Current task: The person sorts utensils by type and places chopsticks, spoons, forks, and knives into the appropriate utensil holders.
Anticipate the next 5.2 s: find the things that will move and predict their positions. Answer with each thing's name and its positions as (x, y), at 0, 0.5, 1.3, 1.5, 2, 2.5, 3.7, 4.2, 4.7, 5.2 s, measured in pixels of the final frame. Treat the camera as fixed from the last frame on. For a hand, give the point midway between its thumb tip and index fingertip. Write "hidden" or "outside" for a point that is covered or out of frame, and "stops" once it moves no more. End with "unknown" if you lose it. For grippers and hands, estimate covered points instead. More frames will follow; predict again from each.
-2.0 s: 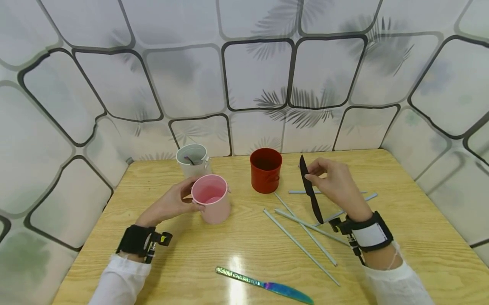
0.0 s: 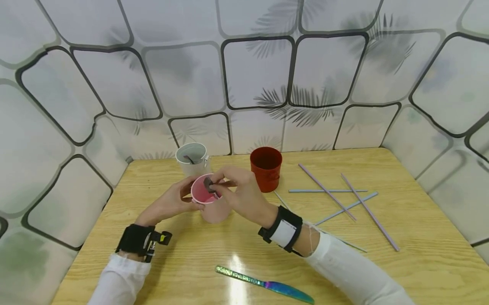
black table knife: (211, 187) (205, 193) (191, 199) (191, 201) (196, 202) stops
iridescent rainbow table knife: (264, 285) (264, 285) (264, 285) (264, 285) (264, 285) (264, 285) (264, 285) (264, 285) (231, 276) (229, 277)
right hand: (211, 187) (209, 196) (199, 202) (200, 204) (201, 205) (224, 197) (236, 262) (239, 274) (238, 281) (238, 281)

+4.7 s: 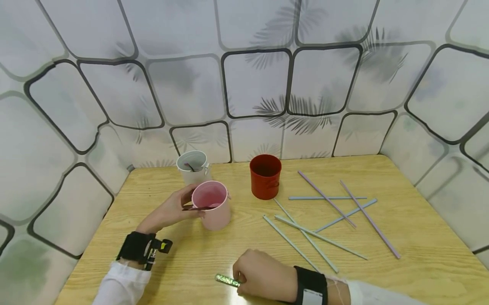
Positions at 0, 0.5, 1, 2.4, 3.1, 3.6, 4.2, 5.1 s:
iridescent rainbow table knife: (231, 282) (229, 284) (229, 286) (224, 280) (220, 280) (213, 264) (214, 227) (225, 186)
right hand: (238, 288) (238, 289) (239, 287) (235, 281) (231, 279) (225, 264) (216, 231) (224, 188)

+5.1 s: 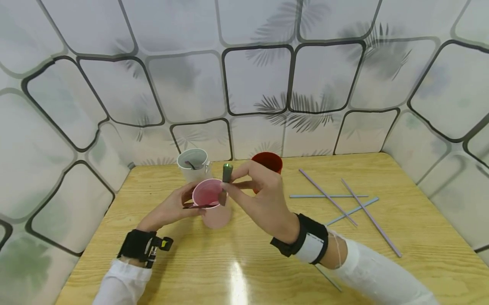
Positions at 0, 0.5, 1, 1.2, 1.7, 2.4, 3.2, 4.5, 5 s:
iridescent rainbow table knife: (225, 184) (215, 189) (206, 200) (202, 204) (199, 208) (195, 207) (201, 205) stops
left hand: (208, 197) (208, 196) (207, 196) (207, 197) (207, 197) (206, 195) (207, 196) (174, 185) (205, 189)
right hand: (225, 187) (216, 195) (209, 206) (207, 209) (202, 211) (199, 211) (206, 209) (288, 159) (296, 156)

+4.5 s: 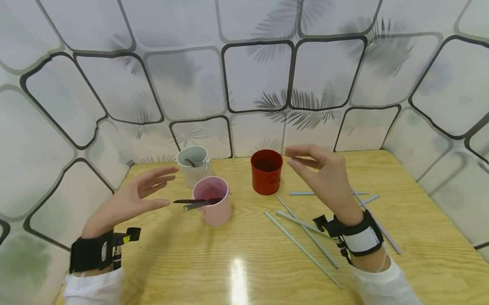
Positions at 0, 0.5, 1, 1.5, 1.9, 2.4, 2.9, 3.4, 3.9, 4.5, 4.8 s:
left hand: (174, 183) (205, 188) (259, 186) (262, 167) stops
right hand: (289, 158) (297, 154) (302, 152) (301, 152) (302, 152) (300, 152) (300, 153) (299, 153) (301, 153) (319, 147) (333, 140)

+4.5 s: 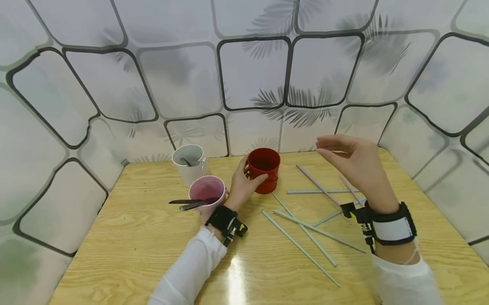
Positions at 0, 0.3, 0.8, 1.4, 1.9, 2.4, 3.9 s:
light purple straw-like chopstick: (351, 189) (351, 189) (351, 189) (351, 189) (351, 189) (356, 198) (355, 198)
right hand: (317, 146) (331, 138) (345, 146) (343, 166) (346, 177) (343, 182) (343, 184)

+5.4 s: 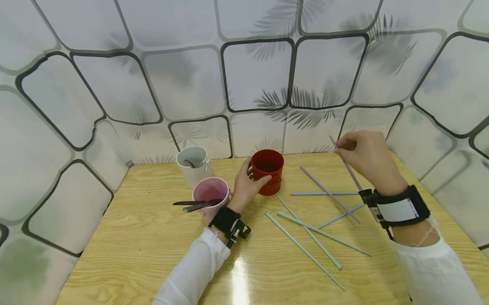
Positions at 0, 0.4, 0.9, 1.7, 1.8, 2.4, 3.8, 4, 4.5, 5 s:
light purple straw-like chopstick: (352, 174) (342, 167) (321, 157) (289, 150) (286, 151) (270, 161) (259, 170) stops
right hand: (334, 150) (328, 141) (316, 138) (297, 140) (293, 142) (269, 159) (256, 169) (260, 169) (280, 163) (307, 154)

